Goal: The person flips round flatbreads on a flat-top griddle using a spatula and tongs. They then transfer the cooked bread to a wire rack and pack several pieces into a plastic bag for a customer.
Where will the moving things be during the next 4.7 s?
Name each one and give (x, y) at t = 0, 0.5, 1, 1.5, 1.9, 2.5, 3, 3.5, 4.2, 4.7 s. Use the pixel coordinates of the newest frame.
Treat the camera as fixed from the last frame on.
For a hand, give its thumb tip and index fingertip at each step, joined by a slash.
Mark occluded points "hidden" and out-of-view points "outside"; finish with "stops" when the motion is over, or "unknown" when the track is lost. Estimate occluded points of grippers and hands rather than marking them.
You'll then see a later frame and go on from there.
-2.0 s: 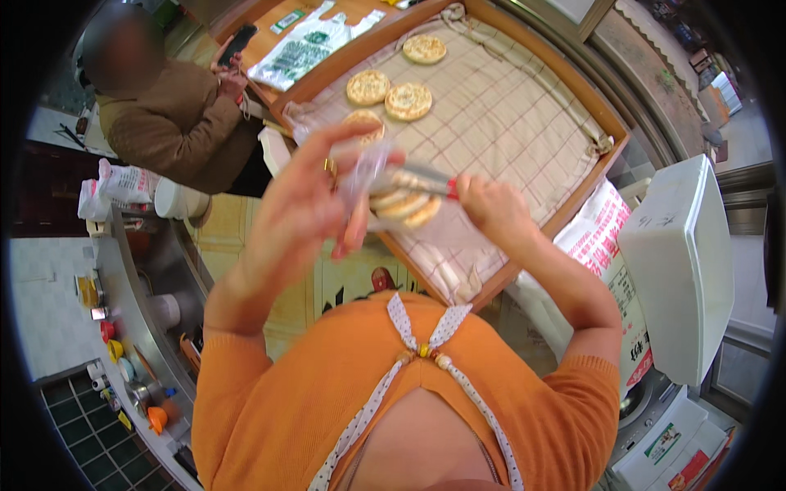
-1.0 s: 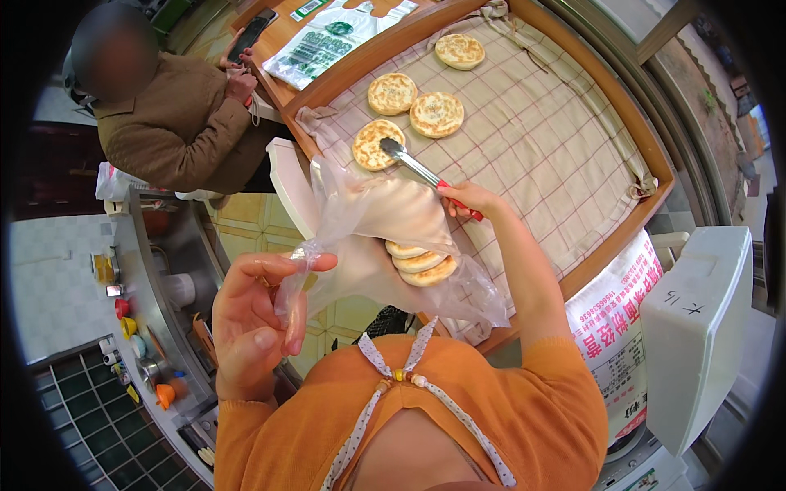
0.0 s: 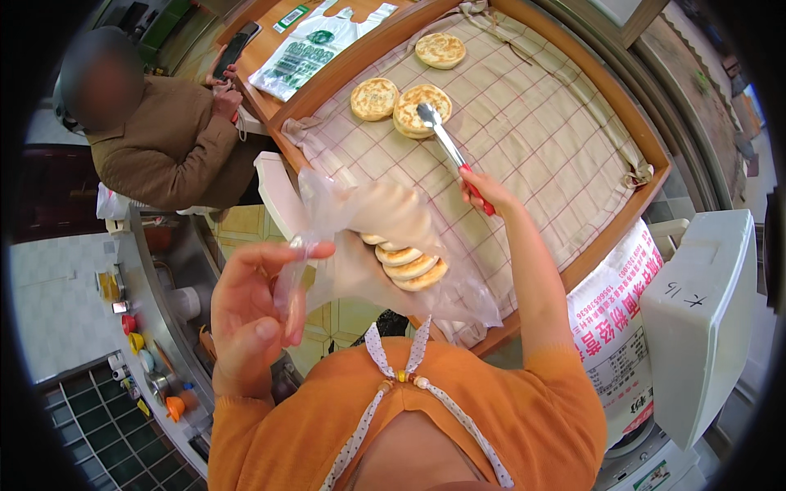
clear plastic bag of flatbreads: (393, 241) (381, 285) (353, 263) (361, 248) (346, 230) (343, 168) (345, 181) (355, 168) (358, 203) (345, 51)
red-handled metal tongs: (454, 156) (527, 306) (392, 281) (488, 260) (477, 272) stops
round baked flatbread: (422, 108) (357, 397) (307, 292) (290, 245) hidden hidden hidden hidden hidden hidden
left hand: (273, 329)/(290, 246) (269, 281)/(307, 155) (204, 208)/(289, 130) (180, 206)/(257, 133) (200, 112)/(254, 74) (217, 103)/(218, 92) (258, 92)/(268, 87) (226, 63)/(235, 66) (312, 183)/(282, 131) (213, 280)/(212, 269)
right hand: (464, 172)/(466, 192) (552, 360)/(551, 377) (409, 307)/(420, 317) (480, 281)/(494, 283) (453, 241)/(451, 236) (399, 104)/(386, 87) (469, 157)/(467, 143) (496, 172)/(480, 143) (321, 96)/(312, 100) unknown

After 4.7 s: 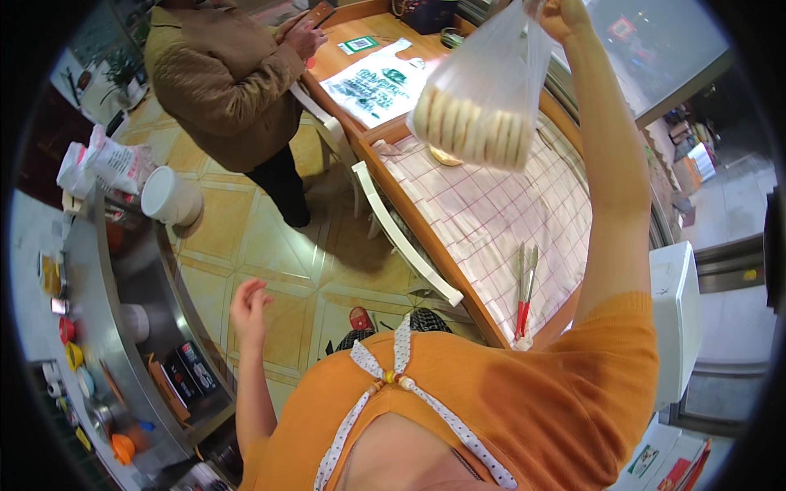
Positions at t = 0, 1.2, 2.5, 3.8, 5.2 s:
clear plastic bag of flatbreads: (479, 108) (426, 54) (403, 61) stops
red-handled metal tongs: (524, 292) hidden (426, 245) (161, 450) (150, 440)
blue-handled spatula: hidden hidden (151, 468) (136, 430) (158, 472)
left hand: (261, 291)/(260, 278) (254, 292)/(255, 287) (306, 400)/(301, 393) (176, 441)/(184, 442) outside
right hand: outside (456, 19)/(461, 20) (436, 221)/(437, 215) (159, 426)/(152, 413) (173, 453)/(171, 447)

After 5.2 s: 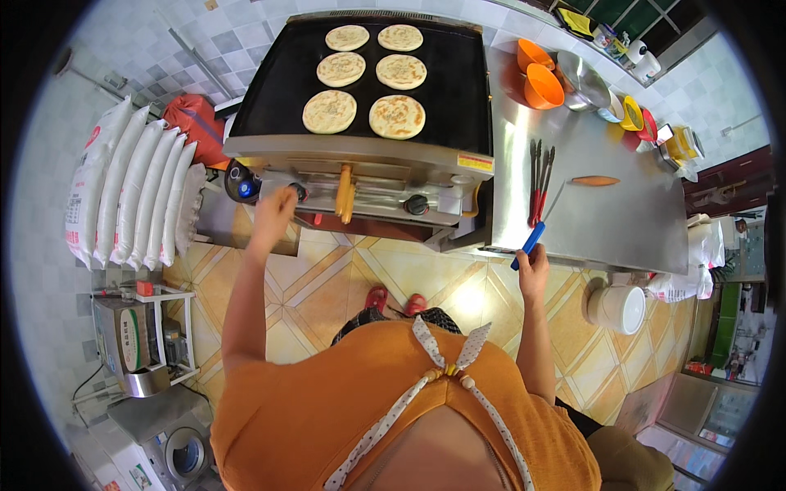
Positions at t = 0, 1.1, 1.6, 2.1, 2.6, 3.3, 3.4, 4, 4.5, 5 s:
blue-handled spatula: (540, 225) (457, 189) (454, 180) (436, 139) (445, 155) (458, 148) (460, 139) (474, 112) (459, 144) (461, 129)
round flatbread with dark golden spots: (397, 117) (397, 117) (397, 117) (397, 117) (415, 118) (405, 124) (405, 124) (387, 94) (385, 87) (396, 117)
left hand: (294, 196)/(293, 193) (370, 44)/(367, 31) (426, 47)/(418, 33) (424, 84)/(429, 67) (423, 115)/(427, 94) (423, 95)/(432, 76) (418, 81)/(422, 64) (398, 74)/(406, 77) (385, 76)/(387, 78) (393, 124)/(395, 115)
right hand: (520, 252)/(526, 257) (428, 252)/(442, 250) (419, 243)/(434, 246) (433, 213)/(439, 207) (442, 225)/(462, 216) (474, 209)/(490, 197) (477, 194)/(491, 183) (469, 145)/(482, 136) (476, 197)/(490, 184) (476, 172)/(491, 163)

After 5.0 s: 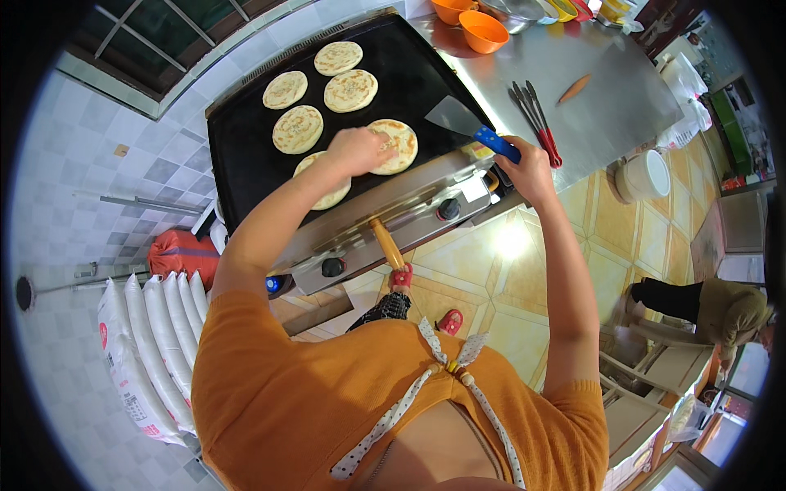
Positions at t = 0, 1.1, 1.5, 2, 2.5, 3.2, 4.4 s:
blue-handled spatula: (476, 131) (478, 134) (477, 160) (625, 314) hidden hidden outside
round pale flatbread: (338, 58) (338, 55) (341, 65) (343, 62) (361, 100) stops
left hand: (389, 154)/(382, 143) (348, 69)/(351, 61) (342, 71)/(334, 72) (347, 61)/(341, 47) (583, 253)/(596, 229) outside unknown
right hand: (500, 157)/(505, 140) (500, 162)/(506, 149) (496, 194)/(504, 177) (611, 340)/(607, 329) unknown

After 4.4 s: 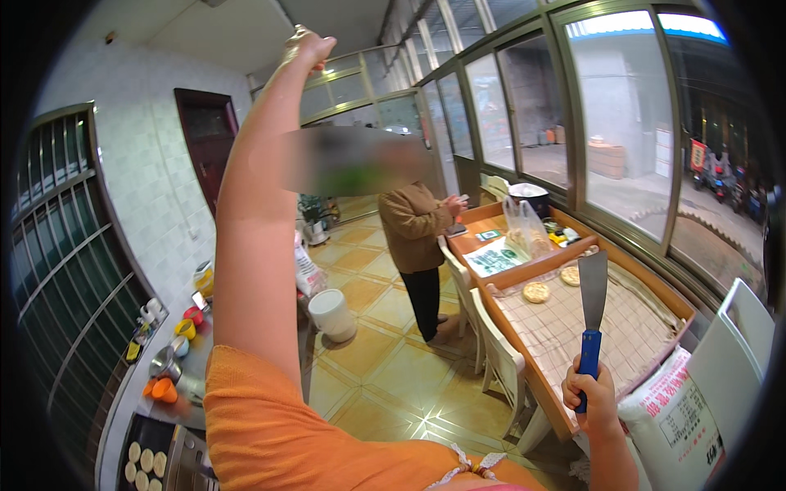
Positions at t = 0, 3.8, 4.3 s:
blue-handled spatula: (592, 329) (452, 279) (308, 213)
right hand: (573, 377)/(577, 368) (433, 320)/(444, 313) (303, 245)/(312, 254)

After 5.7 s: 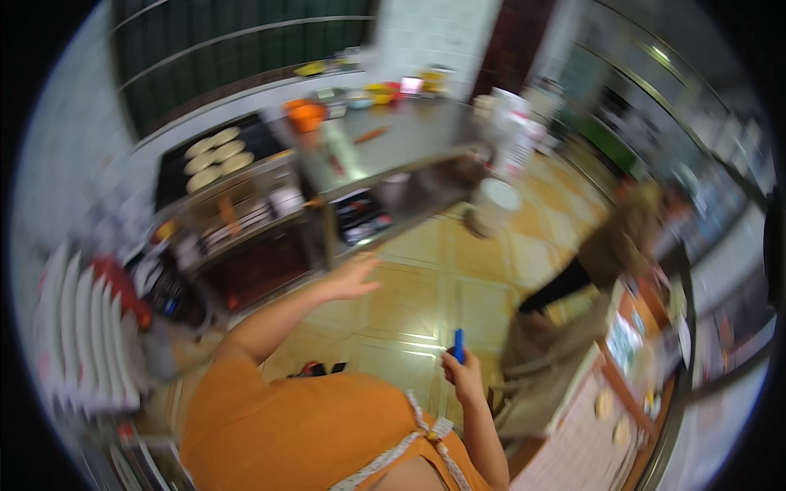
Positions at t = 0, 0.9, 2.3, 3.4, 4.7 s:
blue-handled spatula: (458, 338) (268, 181) (261, 177) (283, 175) (334, 183)
round pale flatbread: (204, 179) (199, 174) (205, 175) (209, 186) (204, 199)
left hand: (377, 286)/(381, 261) (197, 187)/(202, 175) (207, 158)/(201, 156) (212, 191)/(212, 182) (235, 232)/(237, 238)
right hand: (444, 354)/(447, 355) (265, 187)/(271, 190) (251, 181)/(256, 184) (272, 180)/(275, 184) (343, 175)/(351, 171)

